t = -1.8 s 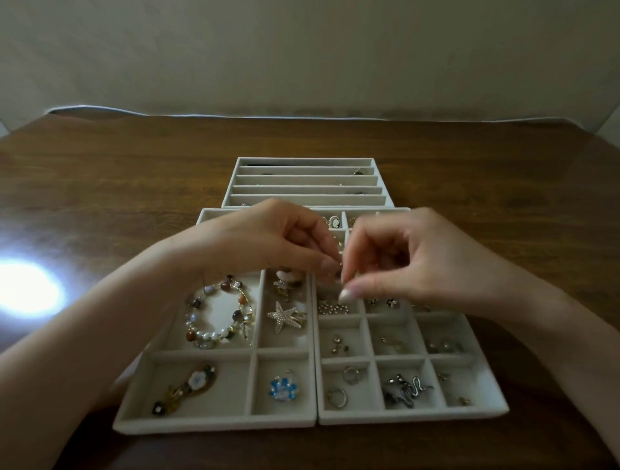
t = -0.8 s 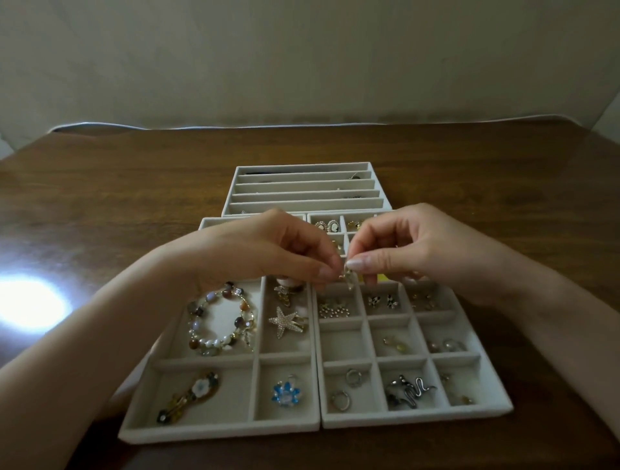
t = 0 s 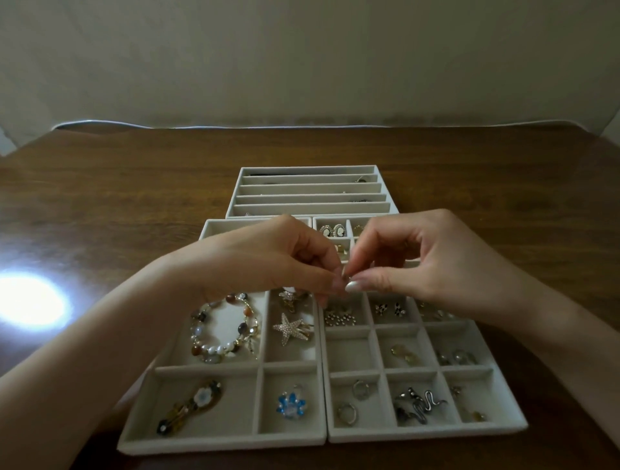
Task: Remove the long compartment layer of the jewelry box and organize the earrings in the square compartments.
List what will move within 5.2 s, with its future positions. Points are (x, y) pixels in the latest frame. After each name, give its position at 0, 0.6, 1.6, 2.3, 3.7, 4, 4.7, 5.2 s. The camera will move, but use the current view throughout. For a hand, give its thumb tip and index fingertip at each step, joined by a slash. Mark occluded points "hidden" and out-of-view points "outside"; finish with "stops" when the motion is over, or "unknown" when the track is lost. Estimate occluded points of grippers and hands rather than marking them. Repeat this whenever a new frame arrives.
crystal drop earring: (345, 282) (356, 312) (350, 354) (360, 356) (365, 353) stops
crystal drop earring: hidden hidden hidden hidden (361, 260) (357, 320) (337, 361) (336, 351)
left hand: (350, 290)/(345, 296) (342, 258)/(343, 262) (343, 258)/(348, 263) (347, 254)/(353, 255) (337, 268)/(358, 251) (313, 246)/(340, 242) (329, 240)/(346, 241) (334, 227)/(350, 228)
right hand: (345, 290)/(345, 278) (351, 313)/(352, 304) (338, 339)/(356, 344) (356, 329)/(326, 361) (352, 254)/(356, 248) (345, 319)/(357, 310) (327, 357)/(340, 357) (328, 352)/(350, 357)

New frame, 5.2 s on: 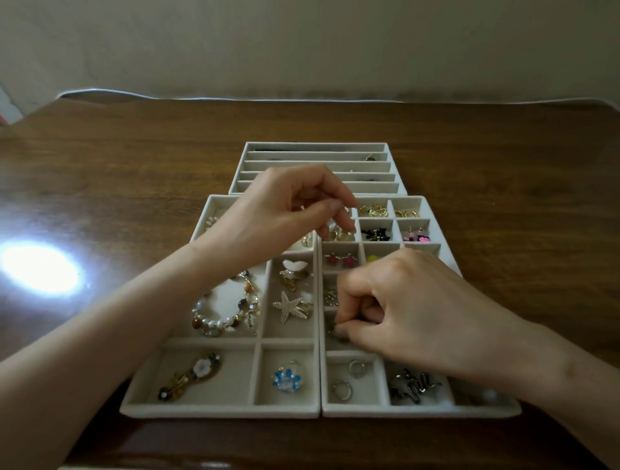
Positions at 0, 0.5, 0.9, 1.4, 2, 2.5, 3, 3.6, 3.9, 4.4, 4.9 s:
left hand: (338, 206)/(354, 209) (369, 235)/(356, 240) (374, 242)/(357, 253) (373, 243)/(358, 251) (377, 244)/(360, 252) (373, 243)/(357, 251) (376, 246)/(356, 252) (376, 246)/(358, 255) stops
right hand: (326, 332)/(347, 337) (354, 313)/(353, 310) (337, 326)/(319, 333) (345, 319)/(319, 327) (357, 311)/(316, 335) (366, 303)/(331, 331) (355, 315)/(317, 338) (353, 319)/(314, 339) (362, 305)/(324, 327) (356, 311)/(318, 332) (358, 317)/(324, 341)

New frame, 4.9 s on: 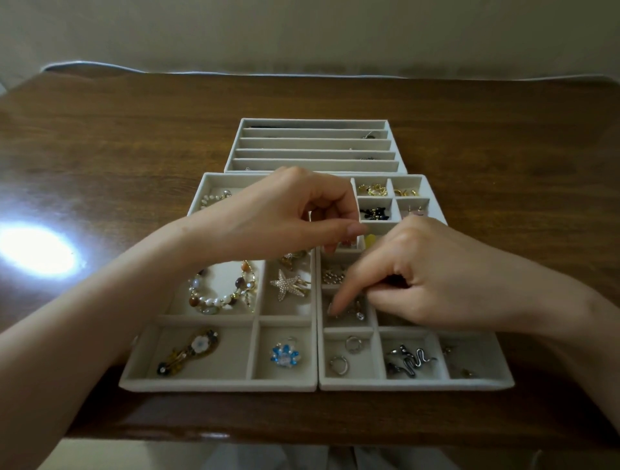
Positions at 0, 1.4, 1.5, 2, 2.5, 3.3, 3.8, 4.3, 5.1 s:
yellow bead stud earring: hidden (399, 306) (402, 275) (395, 254) (392, 263) (388, 275) (391, 276) hidden hidden
yellow bead stud earring: hidden (406, 319) (406, 319) (406, 319) (406, 318) (415, 272) (418, 290) (398, 313) (395, 312)
left hand: (371, 228)/(357, 236) (388, 268)/(380, 258) (391, 271)/(386, 248) (397, 272)/(394, 242) (390, 274)/(393, 255) (385, 278)/(398, 260) stops
right hand: (355, 294)/(321, 319) (388, 302)/(399, 302) (401, 275)/(405, 275) (398, 256)/(390, 252) (393, 314)/(388, 310) (417, 277)/(410, 268) (426, 299)/(409, 277) (388, 313)/(389, 308) (382, 293)/(392, 287)

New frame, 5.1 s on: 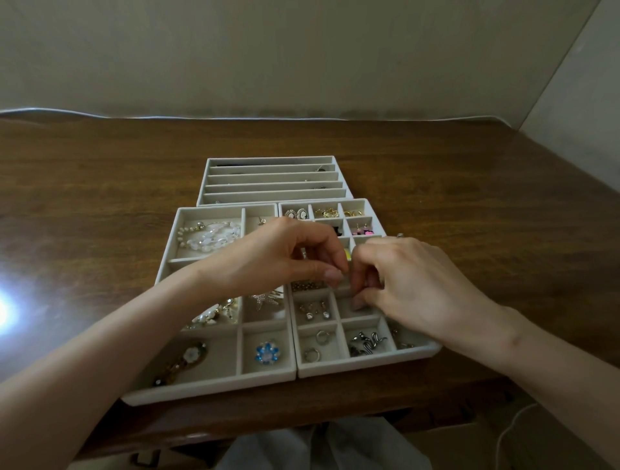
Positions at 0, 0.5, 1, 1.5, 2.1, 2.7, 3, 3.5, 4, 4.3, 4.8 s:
silver pearl earring: (399, 307) (399, 307) (399, 307) (399, 307) (399, 307) (399, 307) (384, 305) (399, 303) (397, 298) stops
left hand: (343, 277)/(348, 267) (352, 301)/(362, 301) (352, 278)/(361, 286) (348, 271)/(354, 268) (377, 240)/(381, 236) (370, 242)/(371, 238) (367, 243)/(369, 242) (367, 249)/(368, 248) (367, 250)/(367, 249) (367, 249)/(369, 248) (364, 250)/(363, 249)
right hand: (341, 294)/(348, 286) (380, 258)/(385, 255) (404, 255)/(409, 253) (404, 267)/(401, 265) (372, 298)/(367, 290) (393, 290)/(388, 289) (374, 302)/(365, 293) (385, 300)/(377, 290) (377, 281)/(367, 277) (397, 276)/(371, 284) (401, 270)/(379, 284)

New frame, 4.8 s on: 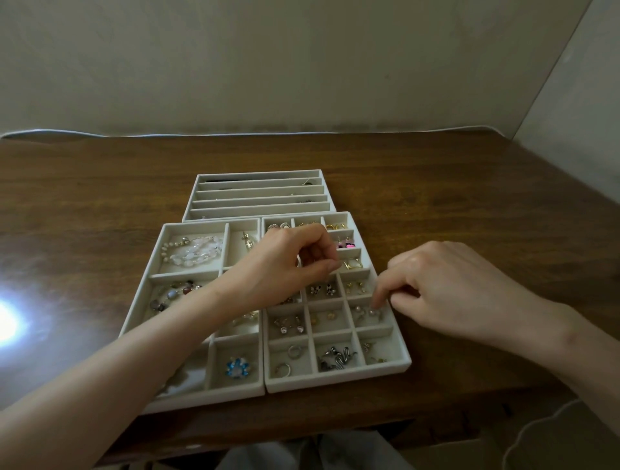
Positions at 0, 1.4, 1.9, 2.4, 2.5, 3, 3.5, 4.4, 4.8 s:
small gold dangle earring: (368, 345) (368, 345) (367, 346) (372, 303) (371, 306) (366, 302) (363, 301) (358, 300) (352, 296)
small gold dangle earring: (381, 360) (381, 360) (380, 337) (379, 314) (379, 317) (382, 312) (384, 358) (375, 356) (370, 355)
left hand: (339, 264)/(338, 263) (340, 266)/(338, 265) (354, 276)/(354, 273) (377, 324)/(374, 295) (380, 322)/(375, 294) (383, 312)/(369, 299) (364, 304)/(360, 295) (356, 297)/(363, 290) (349, 311)/(359, 293)
right hand: (373, 285)/(353, 299) (361, 341)/(352, 334) (362, 376)/(366, 368) (365, 310)/(369, 307) (366, 309)/(369, 306) (388, 314)/(366, 314) (371, 353)/(366, 348) (359, 341)/(351, 333) (357, 345)/(346, 336)

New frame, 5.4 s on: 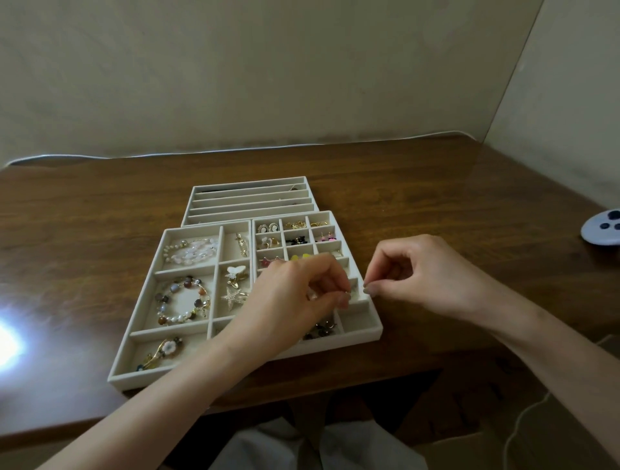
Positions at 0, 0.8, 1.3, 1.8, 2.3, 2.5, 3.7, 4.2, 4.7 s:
small gold dangle earring: (350, 294) hidden hidden (346, 319) stops
small gold dangle earring: (365, 290) (375, 284) (372, 285) (367, 286) (367, 280) (365, 287) (342, 293) (339, 293) (344, 285)
left hand: (347, 296)/(351, 292) (360, 294)/(359, 290) (359, 295)/(357, 294) (349, 286)/(347, 281) (366, 289)/(369, 283) (360, 289)/(364, 289) (327, 258)/(330, 258) (329, 260)/(332, 260) (331, 265)/(334, 262)
right hand: (361, 291)/(362, 285) (372, 285)/(374, 278) (370, 284)/(371, 278) (367, 288)/(366, 281) (372, 280)/(362, 276) (366, 283)/(355, 279) (338, 293)/(340, 292) (333, 293)/(335, 288) (335, 280)/(338, 281)

